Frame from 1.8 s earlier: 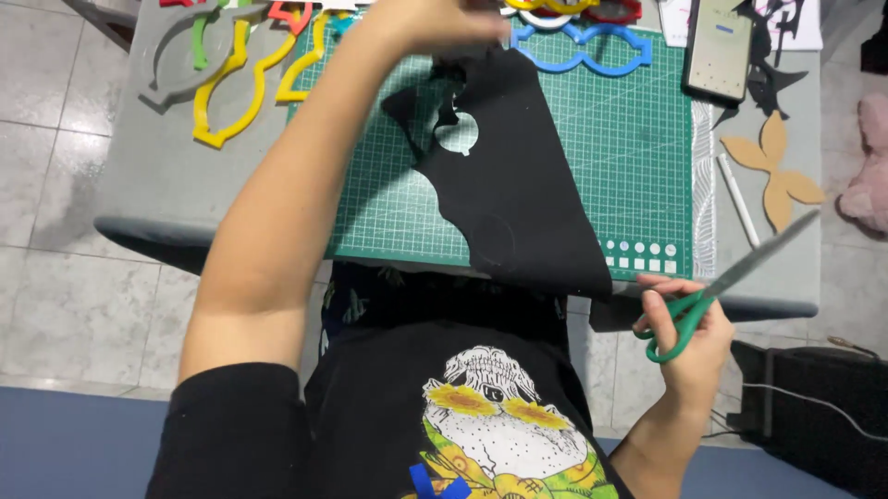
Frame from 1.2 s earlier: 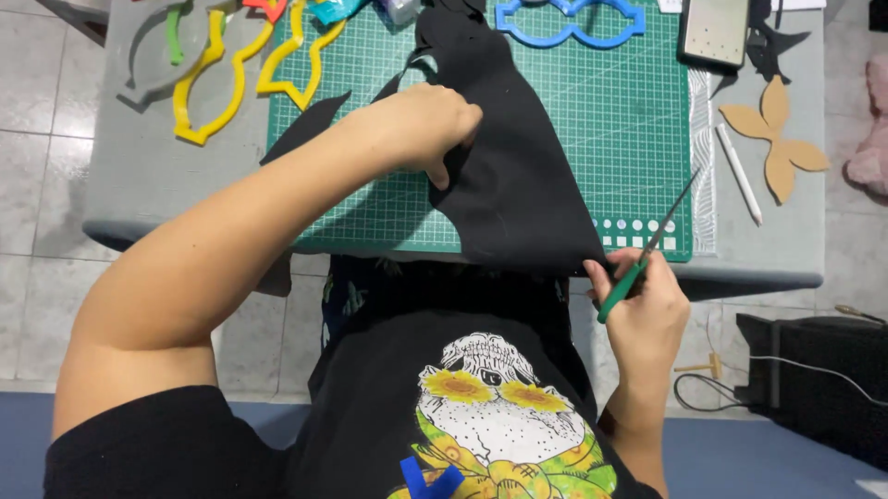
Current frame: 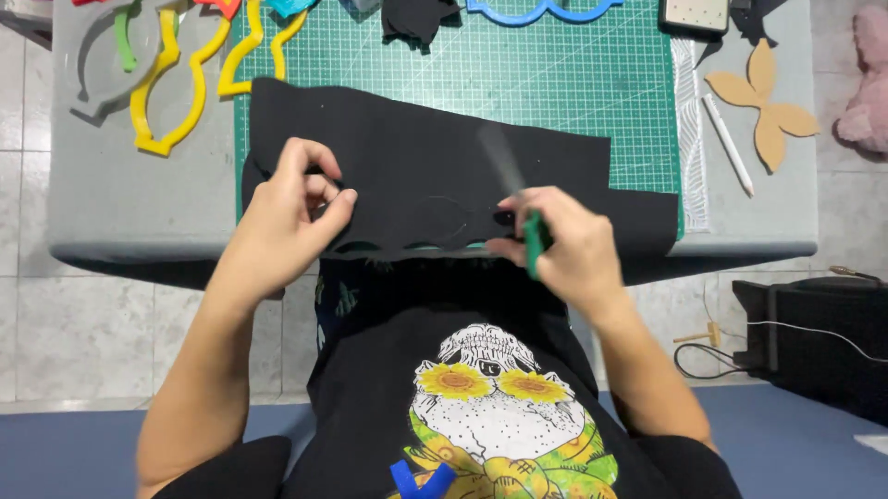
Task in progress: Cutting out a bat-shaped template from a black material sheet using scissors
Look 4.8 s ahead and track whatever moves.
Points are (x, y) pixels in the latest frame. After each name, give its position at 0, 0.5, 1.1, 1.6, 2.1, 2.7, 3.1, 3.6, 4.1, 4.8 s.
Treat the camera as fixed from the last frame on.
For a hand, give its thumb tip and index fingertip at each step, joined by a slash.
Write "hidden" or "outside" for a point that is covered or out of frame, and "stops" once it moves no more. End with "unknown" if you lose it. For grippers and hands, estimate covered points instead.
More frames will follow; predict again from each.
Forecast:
green-handled scissors: (527, 215) (516, 263) (536, 335) (507, 318) (489, 306) (488, 309) (492, 303) (492, 306) (500, 307) (543, 332)
large black material sheet: (451, 173) (438, 188) (446, 197) (448, 196) (446, 200) (445, 208) (448, 210) (449, 212) (432, 194) (473, 162)
left hand: (348, 201)/(332, 176) (435, 324)/(436, 299) (469, 243)/(493, 266) (472, 244)/(479, 274) (485, 249)/(483, 276) (477, 256)/(499, 284) (478, 261)/(499, 283) (491, 261)/(485, 281) (450, 223)/(447, 244) (469, 182)/(464, 194)
right hand: (490, 239)/(525, 226) (488, 247)/(506, 266) (532, 385)/(535, 385) (505, 363)/(506, 371) (465, 339)/(456, 347) (469, 335)/(473, 351) (474, 329)/(478, 345) (474, 329)/(472, 346) (499, 352)/(496, 354) (561, 395)/(537, 385)

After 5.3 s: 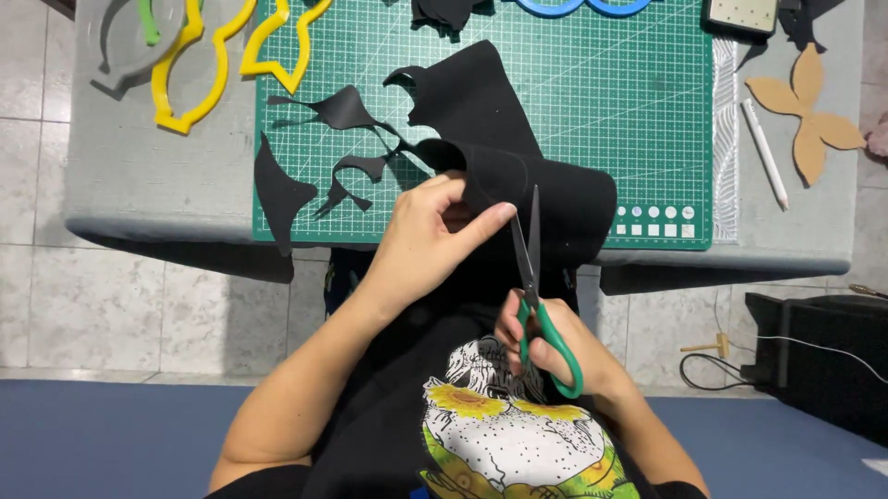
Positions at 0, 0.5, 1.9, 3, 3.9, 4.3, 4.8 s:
green-handled scissors: (531, 295) (519, 288) (517, 292) (515, 298) (522, 309) stops
large black material sheet: (506, 164) (507, 171) (500, 169) (528, 178) (513, 178) (497, 181) (494, 183)
left hand: (513, 204)/(488, 219) (496, 235)/(493, 242) (377, 222)/(378, 209) (656, 78)/(620, 96) (500, 254)/(484, 198) (500, 264)/(470, 221) (498, 270)/(465, 232)
right hand: (527, 350)/(510, 343) (525, 347)/(494, 336) (509, 343)/(509, 341) (507, 353)/(508, 348) (522, 361)/(511, 354) (547, 367)/(491, 357) (519, 372)/(499, 351)

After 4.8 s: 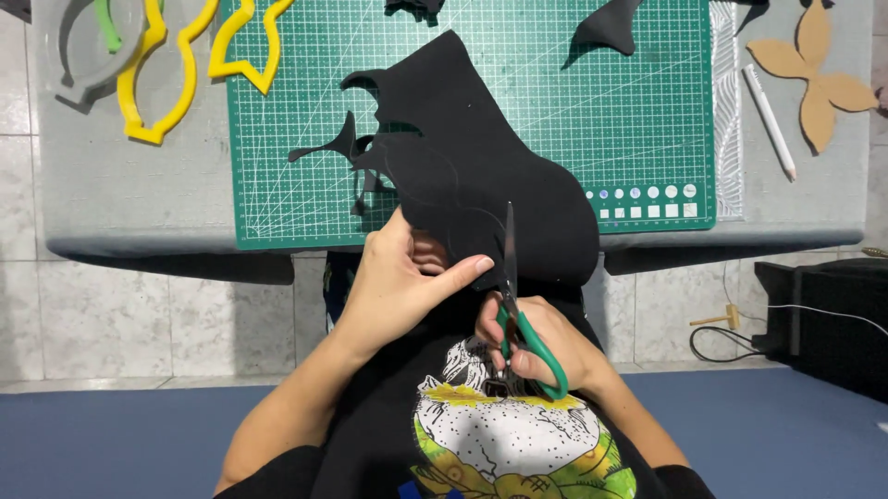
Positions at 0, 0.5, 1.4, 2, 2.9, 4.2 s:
large black material sheet: (477, 173) (467, 175) (465, 177) (469, 178) (472, 186) (486, 203)
left hand: (487, 265)/(450, 226) (482, 267)/(445, 238) (483, 266)/(442, 239) (485, 271)/(449, 244) (481, 272)/(452, 240) (479, 283)/(448, 250)
right hand: (513, 370)/(495, 346) (517, 358)/(480, 350) (515, 353)/(487, 353) (511, 351)/(484, 344) (509, 355)/(489, 348) (512, 369)/(515, 363)

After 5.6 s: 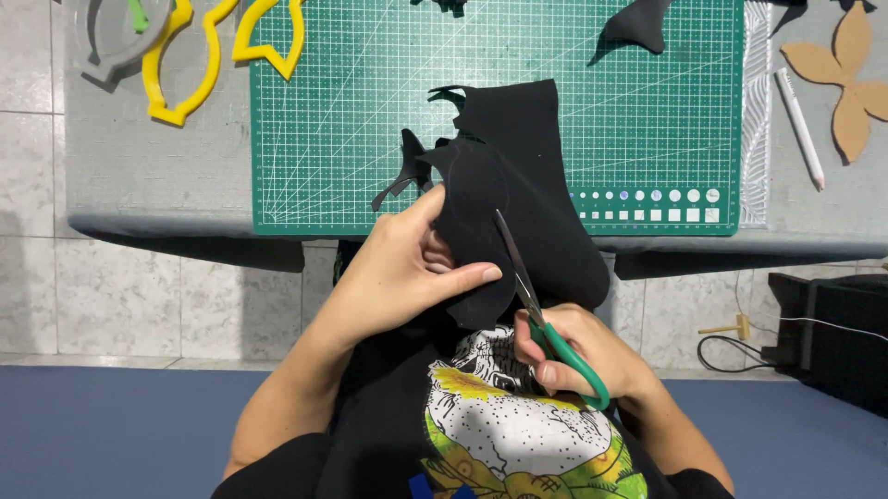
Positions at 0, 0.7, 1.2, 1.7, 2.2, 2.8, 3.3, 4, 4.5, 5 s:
large black material sheet: (516, 205) (525, 217) (530, 223) (541, 230) (549, 235) (554, 238) (555, 238) (534, 205) (532, 207) (526, 203)
left hand: (495, 279)/(473, 229) (498, 284)/(472, 231) (494, 282)/(486, 216) (501, 285)/(476, 238) (495, 289)/(465, 245) (497, 300)/(472, 246) (501, 282)/(503, 229) (504, 278)/(479, 232) (505, 282)/(477, 240) (510, 286)/(494, 216)
right hand: (533, 374)/(540, 360) (541, 375)/(543, 359) (538, 378)/(546, 365) (548, 384)/(544, 360) (545, 388)/(546, 364) (543, 387)/(561, 366) (541, 383)/(558, 362) (538, 380)/(521, 369) (535, 370)/(530, 373) (529, 375)/(510, 373)

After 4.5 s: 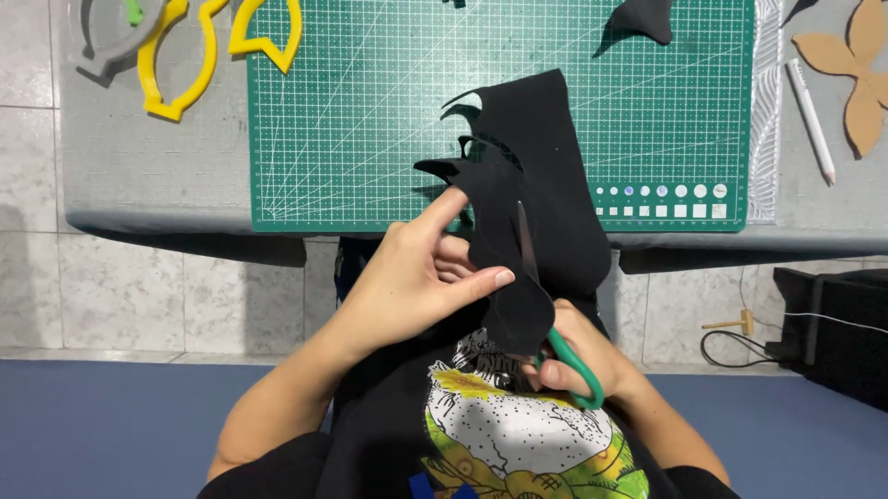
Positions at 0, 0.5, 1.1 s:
left hand: (510, 278)/(481, 234) (515, 282)/(498, 210) (512, 287)/(478, 248)
right hand: (540, 368)/(535, 370) (534, 373)/(514, 369) (527, 364)/(514, 369)

